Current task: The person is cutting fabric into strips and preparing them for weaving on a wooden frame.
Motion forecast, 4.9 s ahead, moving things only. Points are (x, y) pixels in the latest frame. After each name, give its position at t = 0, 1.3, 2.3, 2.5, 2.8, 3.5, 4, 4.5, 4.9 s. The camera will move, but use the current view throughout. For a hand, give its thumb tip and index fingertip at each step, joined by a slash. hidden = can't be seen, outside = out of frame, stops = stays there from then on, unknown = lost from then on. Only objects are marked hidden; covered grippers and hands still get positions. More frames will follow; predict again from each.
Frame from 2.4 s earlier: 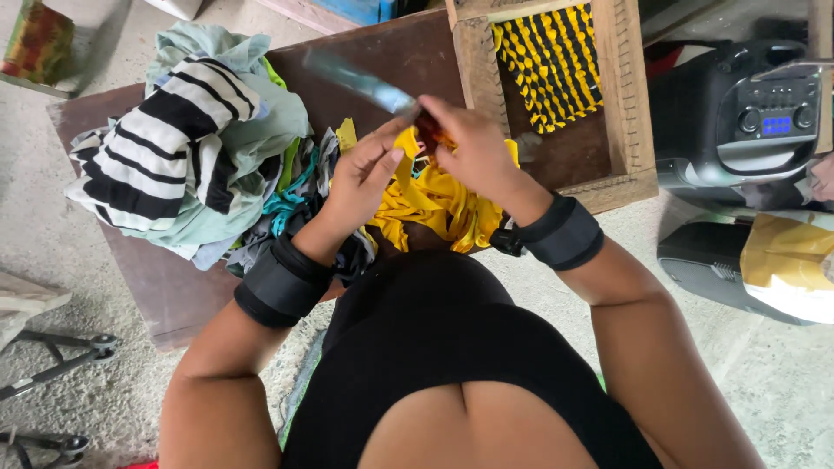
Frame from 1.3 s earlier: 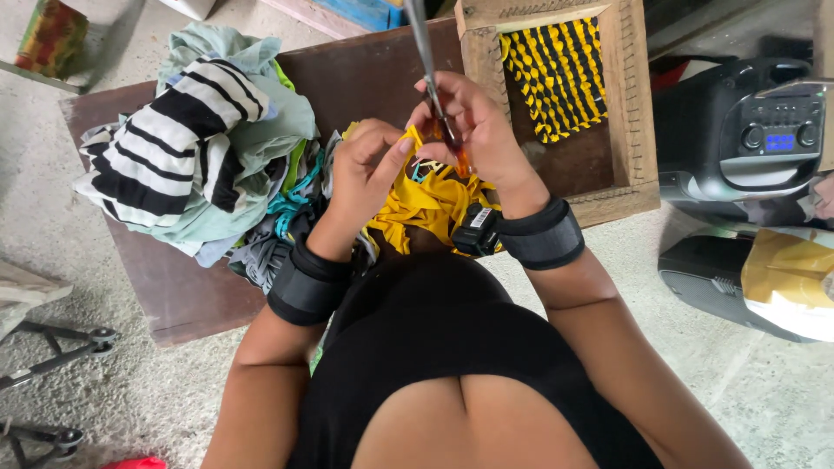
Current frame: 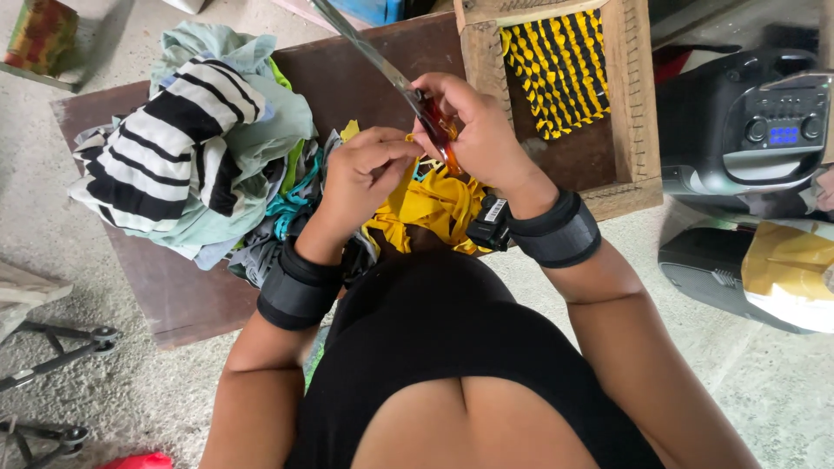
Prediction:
orange-handled scissors: (409, 95) (465, 169) (458, 180) (459, 180) (462, 181) (462, 164) (454, 98) (440, 93) (437, 95)
long yellow fabric strip: (427, 202) (432, 201) (439, 202) (440, 202) (443, 202) (448, 208) (457, 199) (442, 201) (441, 201)
left hand: (406, 160)/(416, 151) (385, 161)/(384, 143) (400, 177)/(397, 161) (402, 175)/(399, 161) (413, 174)/(411, 161) (415, 157)/(419, 146) (437, 166)/(430, 109) (416, 160)/(403, 116) (418, 159)/(421, 149)
right hand: (414, 134)/(415, 87) (486, 207)/(474, 164) (484, 222)/(460, 174) (483, 221)/(461, 176) (486, 230)/(456, 176) (474, 213)/(467, 168) (446, 156)/(443, 111) (434, 146)/(432, 101) (428, 145)/(432, 95)

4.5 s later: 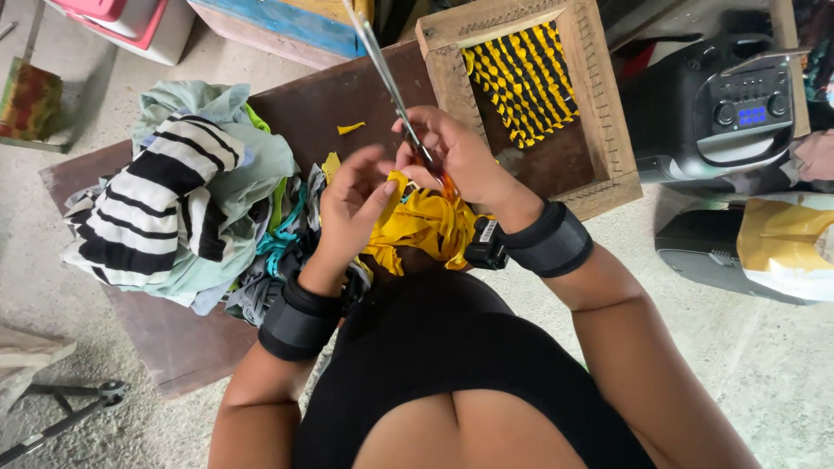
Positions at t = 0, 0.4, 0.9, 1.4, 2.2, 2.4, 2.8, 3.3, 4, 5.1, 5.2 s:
orange-handled scissors: (404, 120) (401, 122) (409, 158) (397, 170) (397, 168) (397, 167) (399, 167) (398, 169) (397, 171) (399, 178) (399, 178)
left hand: (389, 185)/(371, 145) (392, 183)/(394, 174) (355, 163)/(346, 147) (345, 160)/(322, 143) (334, 161)/(335, 156) (339, 162)/(341, 159) (339, 160)/(335, 165) (346, 164)/(344, 167) (342, 162)/(347, 165) (350, 167)/(346, 165) (350, 167)/(338, 146)
right hand: (405, 171)/(398, 128) (399, 170)/(396, 122) (422, 209)/(424, 156) (412, 217)/(413, 169) (413, 212)/(412, 163) (411, 208)/(413, 163) (410, 206)/(415, 164) (410, 208)/(414, 167) (412, 217)/(413, 167) (418, 222)/(410, 179) (419, 223)/(411, 181)

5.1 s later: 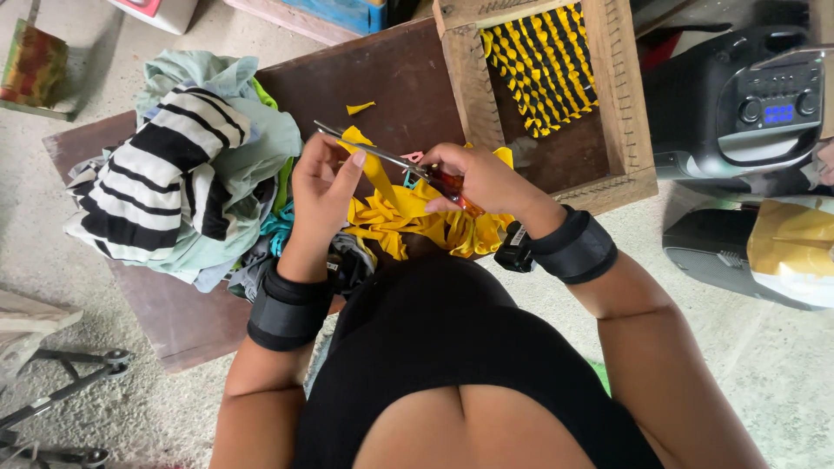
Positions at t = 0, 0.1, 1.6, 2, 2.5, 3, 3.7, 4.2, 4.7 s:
orange-handled scissors: (410, 165) (410, 166) (414, 184) (508, 143) (578, 140) (572, 165) (587, 181) stops
long yellow fabric strip: (424, 214) (423, 214) (420, 210) (437, 206) (444, 202) (445, 207) (459, 201) (478, 188) (435, 185)
left hand: (360, 152)/(355, 150) (360, 153)/(348, 130) (368, 173)/(366, 157) (374, 161)/(376, 135) (395, 183)/(395, 171) (394, 178)/(394, 166) (413, 191)/(408, 164) (479, 212)/(465, 154) (343, 121)/(332, 103)
right hand: (427, 212)/(421, 167) (428, 213)/(421, 169) (436, 233)/(422, 187) (481, 173)/(491, 123) (579, 174)/(594, 144) (571, 209)/(586, 181) (519, 110)/(512, 118) unknown

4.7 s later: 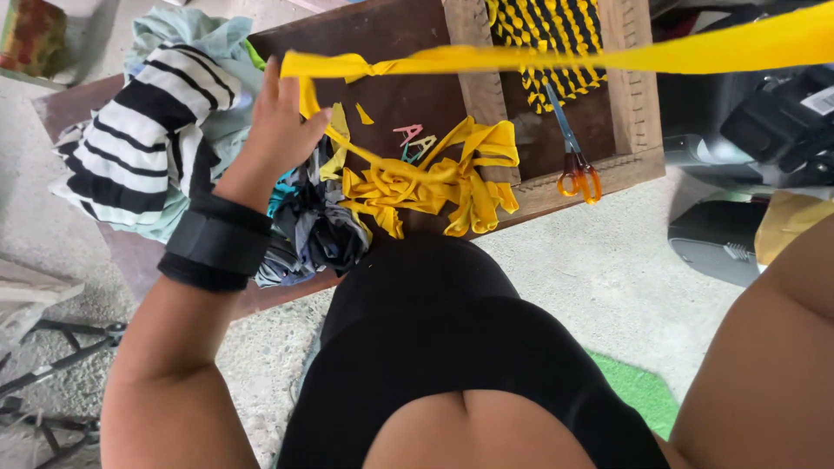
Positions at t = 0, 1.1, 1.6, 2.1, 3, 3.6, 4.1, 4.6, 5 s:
long yellow fabric strip: (430, 163) (449, 156) (486, 127) (508, 129) (495, 136) (551, 113) (568, 93) (539, 101) (541, 101)
left hand: (334, 96)/(323, 78) (398, 171)/(385, 164) (422, 137)/(406, 129) (416, 141)/(402, 137) (441, 166)/(450, 142) (430, 128)/(428, 122) (420, 134)/(409, 119) (465, 128)/(479, 105) (444, 118)/(446, 94)
right hand: (761, 80)/(754, 34) (721, 84)/(714, 71) (557, 46)/(554, 39) (582, 50)/(587, 51) (548, 90)/(547, 77) (681, 41)/(697, 11) (676, 14)/outside (555, 89)/(564, 42) (614, 42)/(604, 19)

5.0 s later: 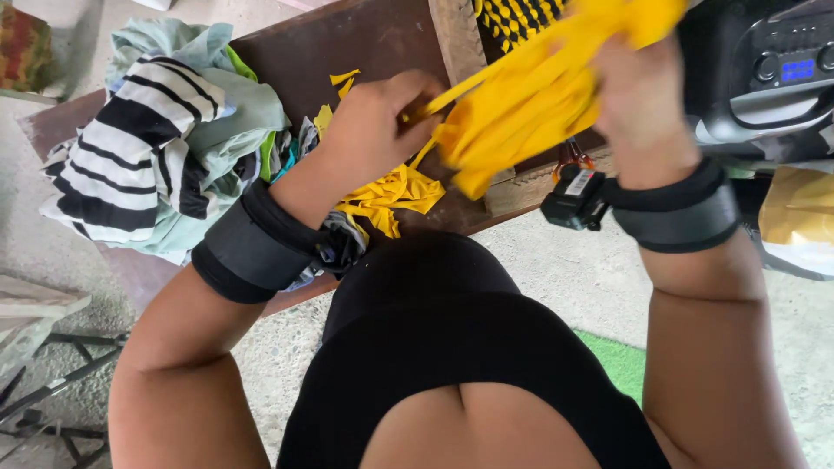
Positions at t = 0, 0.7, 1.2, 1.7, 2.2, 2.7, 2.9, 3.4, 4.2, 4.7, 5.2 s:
long yellow fabric strip: (528, 104) (495, 104) (591, 66) (506, 75) (486, 105) (706, 79) (572, 81) (560, 76) (641, 63) (622, 59) (462, 156)
left hand: (431, 124)/(431, 99) (467, 96)/(479, 67) (364, 176)/(362, 166) (469, 57)/(453, 51) (412, 122)/(404, 90) (343, 184)/(337, 175) (429, 136)/(432, 116) (434, 177)/(439, 141) (386, 172)/(382, 163) (489, 46)/(476, 28) (483, 115)/(486, 90)
right hand: (600, 41)/(589, 18) (508, 115)/(509, 61) outside/(706, 12) (491, 72)/(488, 20) (552, 76)/(530, 35) outside (602, 73)/(599, 14) outside (809, 15)/outside (760, 17)/outside (499, 132)/(480, 76)

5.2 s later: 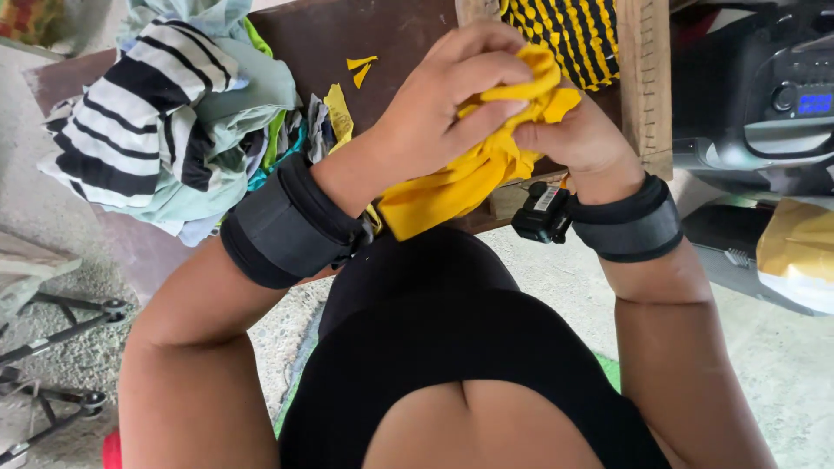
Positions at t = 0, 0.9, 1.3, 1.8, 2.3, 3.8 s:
long yellow fabric strip: (482, 156) (624, 33) (510, 53) (430, 129) (417, 122) (417, 119)
left hand: (509, 116)/(516, 90) (342, 144)/(344, 137) (323, 203)/(333, 191) (270, 211)/(265, 184) (297, 258)/(308, 227) (321, 269)/(320, 225)
right hand: (521, 135)/(508, 76) outside (554, 4)/outside (446, 147)/(453, 127) (474, 151)/(474, 137) (438, 184)/(432, 167)

